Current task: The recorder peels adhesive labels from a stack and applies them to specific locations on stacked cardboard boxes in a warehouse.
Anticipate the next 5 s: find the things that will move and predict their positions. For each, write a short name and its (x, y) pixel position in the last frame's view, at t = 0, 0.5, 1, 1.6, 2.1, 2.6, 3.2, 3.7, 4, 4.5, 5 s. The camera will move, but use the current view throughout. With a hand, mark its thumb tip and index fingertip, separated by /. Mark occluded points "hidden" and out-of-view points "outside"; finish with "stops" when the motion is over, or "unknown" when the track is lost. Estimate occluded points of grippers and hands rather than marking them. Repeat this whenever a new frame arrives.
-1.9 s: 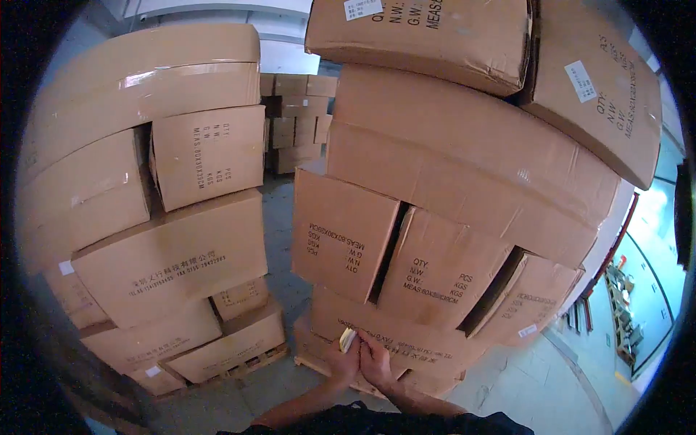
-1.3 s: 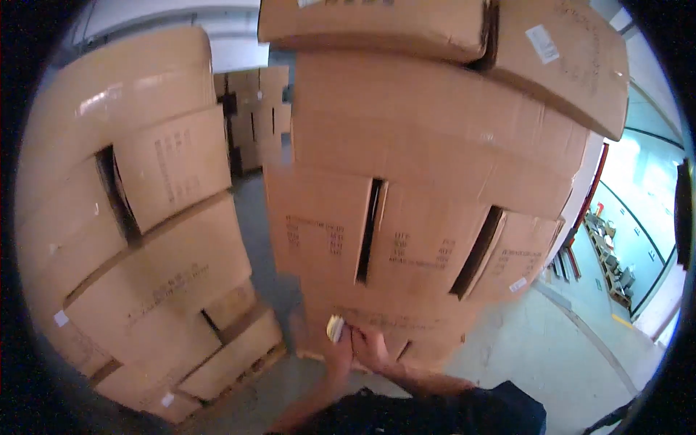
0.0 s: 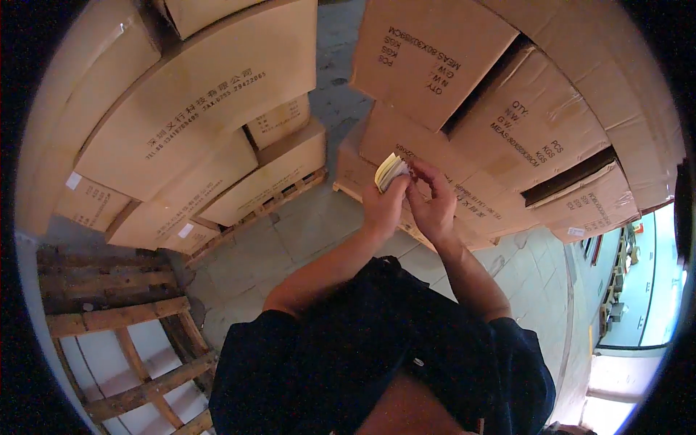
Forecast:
stack of labels with yellow backing: (390, 172) (382, 178) (378, 182) (371, 198) (372, 197) (383, 193) (389, 137) (379, 95) (382, 78) stops
white printed label: hidden hidden hidden (389, 203) (388, 219) (441, 135) (495, 40) hidden hidden hidden hidden
left hand: (404, 175)/(407, 172) (395, 179)/(399, 175) (392, 184)/(395, 177) (371, 182)/(387, 186) (383, 194)/(394, 195) (386, 211)/(389, 210) (395, 147)/(400, 139) (386, 103)/(388, 97) (392, 83)/(392, 80) (393, 85)/(394, 85) (388, 82)/(391, 81)
right hand: (411, 183)/(413, 166) (404, 189)/(403, 171) (398, 193)/(399, 177) (402, 186)/(401, 183) (395, 204)/(393, 200) (403, 211)/(397, 201) (520, 43)/(519, 32) unknown

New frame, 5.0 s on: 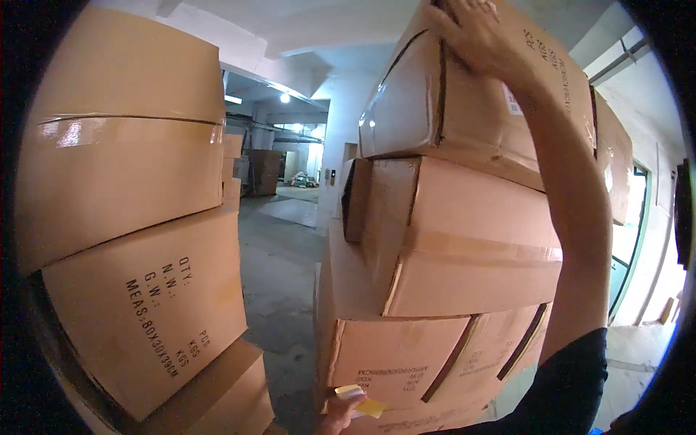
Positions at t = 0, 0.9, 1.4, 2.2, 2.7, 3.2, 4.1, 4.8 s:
stack of labels with yellow backing: (350, 395) (356, 413) (363, 423) (405, 433) outside outside outside outside
left hand: (361, 398)/(359, 393) (371, 418)/(367, 411) (378, 426)/(371, 421) (423, 429)/(418, 422) (401, 433)/(400, 423) outside outside outside
right hand: (426, 15)/outside (453, 71)/(456, 35) (391, 434)/(391, 421) (434, 424)/(432, 422) outside outside outside outside

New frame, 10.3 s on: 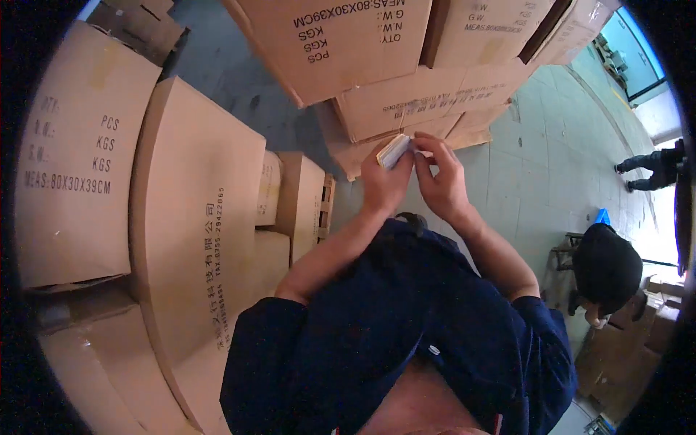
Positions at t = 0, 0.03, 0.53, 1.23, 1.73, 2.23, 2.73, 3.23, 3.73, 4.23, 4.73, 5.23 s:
stack of labels with yellow backing: (394, 151) (394, 151) (398, 164) (392, 157) (378, 133) (425, 66) (428, 53) (421, 53) (423, 65) (421, 93) (446, 156) (476, 201)
white printed label: hidden hidden (420, 183) (580, 68) hidden hidden hidden hidden hidden hidden hidden hidden
yellow backing paper: hidden hidden hidden (421, 165) (408, 143) (457, 77) (461, 64) (454, 63) (456, 74) (457, 104) (474, 178) (499, 191)
left hand: (407, 151)/(405, 141) (408, 152)/(406, 142) (409, 156)/(413, 154) (412, 158)/(403, 149) (395, 134)/(386, 128) (442, 63)/(430, 56) (446, 51)/(435, 47) (439, 53)/(428, 48) (437, 61)/(426, 57) (441, 92)/(432, 87) (463, 158)/(458, 153) (492, 197)/(490, 188)
right hand: (419, 156)/(416, 141) (420, 154)/(417, 141) (425, 170)/(424, 162) (456, 159)/(458, 154) unknown

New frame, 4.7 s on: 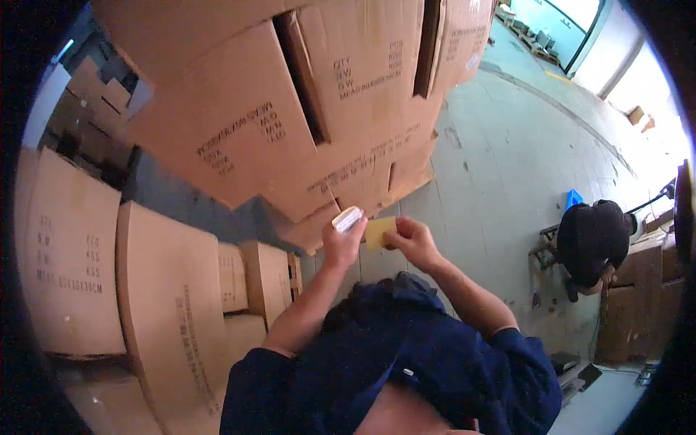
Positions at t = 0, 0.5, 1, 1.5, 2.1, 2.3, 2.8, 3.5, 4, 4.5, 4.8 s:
stack of labels with yellow backing: (348, 220) (382, 252) (375, 263) (342, 269) stops
yellow backing paper: (380, 232) (411, 234) (399, 262) hidden hidden hidden hidden hidden hidden hidden hidden
left hand: (363, 217)/(360, 213) (395, 244)/(395, 236) (390, 259)/(390, 250) (347, 265)/(335, 244) (358, 268)/(365, 257) (361, 268)/(367, 259) (363, 269)/(362, 262) (360, 270)/(361, 264) (356, 268)/(353, 261) stops
right hand: (386, 233)/(384, 228) (421, 241)/(414, 238) (406, 265)/(393, 257) (357, 283)/(351, 277) (366, 282)/(361, 278) (383, 267)/(383, 256) (372, 275)/(367, 261) (371, 277)/(367, 262) (364, 278)/(360, 261) stops

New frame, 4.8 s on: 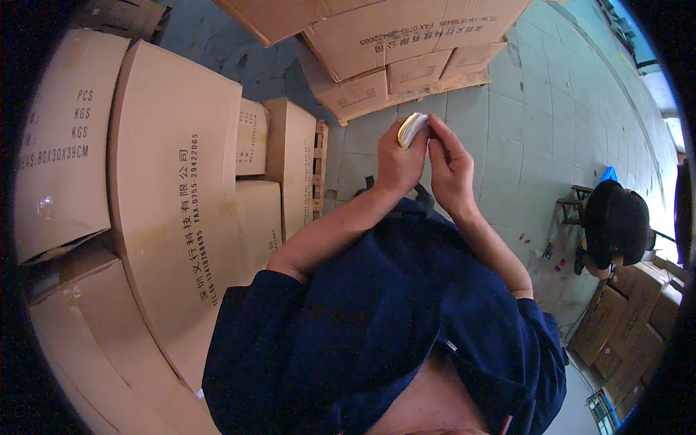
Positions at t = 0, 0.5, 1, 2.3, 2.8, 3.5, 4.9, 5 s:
stack of labels with yellow backing: (412, 130) (413, 131) (411, 131) (400, 142) (393, 136) (358, 143) (273, 92) (270, 90)
white printed label: hidden hidden hidden (409, 158) (406, 164) (360, 175) (301, 27) (292, 14)
left hand: (426, 128)/(422, 120) (426, 126)/(423, 118) (427, 128)/(423, 119) (408, 128)/(420, 130) (409, 136)/(416, 134) (374, 152)/(381, 145) (290, 89)/(288, 84) (285, 87)/(283, 81)
right hand: (434, 141)/(433, 121) (430, 143)/(430, 121) (430, 144)/(431, 122) (428, 141)/(426, 136) (426, 150)/(423, 145) (381, 168)/(373, 164) (316, 18)/(318, 15) (306, 1)/outside

